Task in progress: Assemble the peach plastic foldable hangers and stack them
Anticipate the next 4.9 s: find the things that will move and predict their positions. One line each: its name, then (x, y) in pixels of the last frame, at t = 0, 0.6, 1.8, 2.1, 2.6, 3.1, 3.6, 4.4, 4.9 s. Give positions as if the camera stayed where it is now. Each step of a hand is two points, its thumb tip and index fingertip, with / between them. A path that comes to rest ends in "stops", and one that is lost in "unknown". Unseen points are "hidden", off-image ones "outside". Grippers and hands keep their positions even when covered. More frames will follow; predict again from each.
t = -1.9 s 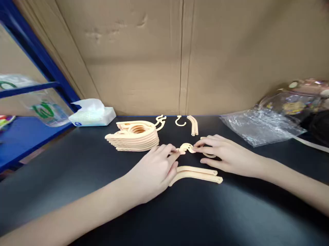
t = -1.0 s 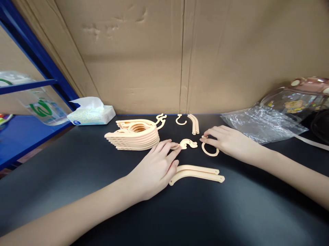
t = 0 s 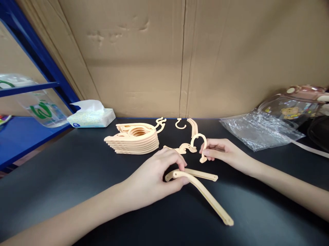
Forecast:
peach plastic hanger hook: (203, 143) (201, 150) (201, 149) (201, 149) (201, 149) (201, 148) (193, 144) (177, 143) (180, 147)
long peach hanger arm: (204, 193) (176, 159) (177, 163) (177, 163) (176, 164) (175, 165) (171, 170) (157, 180) (157, 185)
long peach hanger arm: (196, 174) (196, 174) (196, 174) (196, 174) (196, 174) (196, 174) (196, 174) (195, 164) (195, 168)
left hand: (188, 180)/(183, 176) (179, 154)/(173, 173) (187, 171)/(190, 170) (186, 170)/(191, 164) (186, 173)/(191, 164) (187, 173)/(190, 163) (178, 173)/(187, 158) (180, 156)/(186, 156) (183, 161)/(189, 162)
right hand: (201, 152)/(204, 157) (201, 160)/(201, 157) (199, 156)/(198, 147) (198, 155)/(196, 146) (197, 157)/(197, 149) (198, 156)/(195, 137) (196, 164)/(195, 144) (199, 168)/(204, 172) (197, 172)/(196, 167)

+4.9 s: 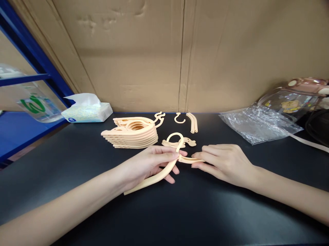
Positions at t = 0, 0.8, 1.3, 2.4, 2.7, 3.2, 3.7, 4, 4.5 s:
peach plastic hanger hook: (179, 140) (184, 142) (188, 147) (193, 152) (191, 151) (192, 150) (200, 139) (201, 140) (200, 142)
long peach hanger arm: (156, 178) (168, 166) (156, 170) (143, 168) (142, 167) (143, 164) (193, 165) (199, 163) (202, 160)
long peach hanger arm: (194, 161) (196, 168) (198, 170) (200, 163) (195, 153) (199, 153) (202, 135) (203, 138) (202, 139)
left hand: (182, 154)/(188, 155) (182, 155)/(176, 175) (184, 175)/(170, 176) (185, 178)/(172, 178) (184, 174)/(171, 175) (187, 182)/(177, 179) (184, 166)/(183, 163) (183, 164)/(184, 163) (184, 163)/(187, 151)
right hand: (195, 165)/(195, 160) (194, 171)/(201, 177) (193, 175)/(215, 176) (204, 148)/(208, 145) (200, 165)/(198, 161) (196, 161)/(198, 161) (206, 140)/(204, 135) (205, 138)/(204, 140) (202, 144)/(203, 142)

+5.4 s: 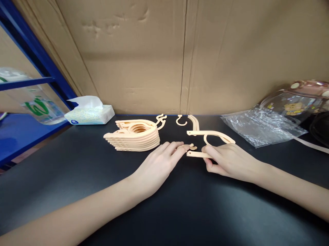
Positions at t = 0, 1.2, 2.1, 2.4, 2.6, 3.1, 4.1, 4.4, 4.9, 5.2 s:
peach plastic hanger hook: (208, 138) (207, 139) (206, 139) (206, 139) (206, 139) (205, 140) (201, 143) stops
long peach hanger arm: (203, 155) (199, 159) (199, 161) (198, 161) (198, 163) (198, 163) (195, 165) stops
long peach hanger arm: (212, 133) (211, 132) (210, 131) (210, 131) (209, 132) (209, 133) (205, 136) stops
left hand: (174, 158)/(190, 148) (184, 164)/(178, 161) (184, 164)/(176, 169) (186, 166)/(175, 168) (187, 169)/(175, 168) (190, 168)/(176, 169) (188, 171)/(173, 169) (188, 171)/(173, 169) (187, 170)/(173, 165) (187, 172)/(172, 168)
right hand: (211, 155)/(209, 158) (201, 163)/(200, 157) (199, 163)/(200, 161) (200, 163)/(201, 161) (200, 165)/(200, 162) (199, 164)/(200, 163) (197, 168)/(205, 168) (198, 169)/(204, 167) (198, 169)/(203, 169) (198, 169)/(201, 167)

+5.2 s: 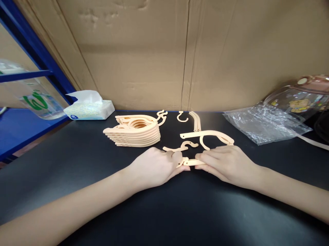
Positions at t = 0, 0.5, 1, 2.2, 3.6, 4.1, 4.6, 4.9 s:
peach plastic hanger hook: (203, 139) (201, 144) (201, 146) (200, 147) (201, 143) (193, 139) (200, 124) (201, 125)
long peach hanger arm: (196, 163) (196, 165) (197, 165) (197, 168) (201, 166) (201, 162) (202, 156) (199, 158)
long peach hanger arm: (207, 133) (205, 138) (205, 140) (205, 141) (203, 137) (195, 134) (206, 121) (208, 124)
small peach hanger clip: (182, 161) (181, 164) (181, 166) (179, 169) (177, 169) (178, 171) (181, 137) (187, 141)
left hand: (187, 168)/(172, 164) (188, 170)/(172, 163) (189, 169)/(173, 167) (186, 172)/(171, 172) (183, 169)/(177, 171) (179, 174)/(177, 175) (167, 155)/(187, 156) (177, 161)/(184, 161)
right hand: (198, 165)/(202, 163) (198, 167)/(207, 170) (199, 167)/(205, 170) (199, 171)/(207, 173) (201, 169)/(196, 158) (208, 142)/(199, 142) (212, 132)/(204, 127) (211, 134)/(204, 130)

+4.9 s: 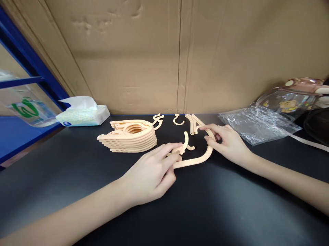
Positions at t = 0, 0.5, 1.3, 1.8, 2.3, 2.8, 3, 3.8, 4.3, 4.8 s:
peach plastic hanger hook: (197, 128) (199, 129) (189, 152) (187, 157) (183, 161) (178, 163) (176, 165) (171, 164) (172, 161) (175, 155)
long peach hanger arm: (196, 161) (193, 165) (189, 172) (189, 172) (186, 180) (166, 176) (168, 159) (169, 147) (173, 146) (177, 145)
long peach hanger arm: (204, 126) (203, 127) (192, 144) (192, 151) (191, 156) (185, 174) (179, 175) (176, 174) (177, 172) (185, 169)
small peach hanger clip: (184, 145) (195, 155) (180, 161) (179, 157) (173, 157) (175, 154) (177, 155) (174, 149) (177, 149) (178, 148)
small peach hanger clip: (188, 148) (188, 148) (188, 148) (188, 148) (188, 148) (189, 149) (189, 150) (202, 148) (209, 146) (202, 145)
left hand: (174, 166)/(181, 166) (179, 170)/(189, 165) (171, 156)/(179, 151) (168, 157)/(173, 155) (176, 158)/(177, 155) (171, 164)/(180, 155) (167, 160)/(179, 155) (161, 154)/(170, 153) (160, 154)/(171, 156) (183, 173)/(180, 174)
right hand: (207, 137)/(200, 133) (203, 139)/(199, 134) (201, 160)/(193, 154) (199, 166)/(193, 160) (202, 189)/(188, 164) (198, 169)/(184, 156) (201, 149)/(191, 145) (208, 143)/(199, 144) (205, 147)/(204, 146) (204, 148)/(198, 151)

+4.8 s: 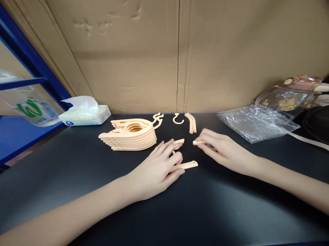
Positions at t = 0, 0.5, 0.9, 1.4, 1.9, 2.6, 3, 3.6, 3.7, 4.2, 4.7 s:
peach plastic hanger hook: (174, 153) (174, 151) (174, 149) (180, 150) (181, 152) (182, 152) (179, 150) (181, 151) (181, 151) (182, 152) (183, 153)
long peach hanger arm: (176, 143) (178, 140) (179, 140) (183, 144) (183, 146) (184, 147) (182, 144) (184, 145) (184, 144) (185, 146) (186, 148)
long peach hanger arm: (184, 166) (184, 155) (185, 157) (186, 160) (186, 161) (187, 163) (185, 160) (186, 160) (186, 160) (186, 162) (187, 165)
small peach hanger clip: (199, 143) (199, 147) (199, 150) (201, 155) (199, 158) (203, 159) (202, 154) (201, 158) (201, 158) (202, 159) (204, 161)
left hand: (181, 170)/(178, 171) (181, 160)/(177, 166) (181, 164)/(180, 165) (182, 167)/(180, 169) stops
right hand: (202, 146)/(196, 149) (199, 148)/(193, 151) (194, 154)/(200, 161) (198, 159)/(205, 159) (197, 160)/(200, 157) (194, 164)/(203, 162) (194, 159)/(201, 160) (195, 160)/(204, 160) (195, 160)/(204, 159) (195, 162)/(204, 159) (195, 163)/(205, 162)

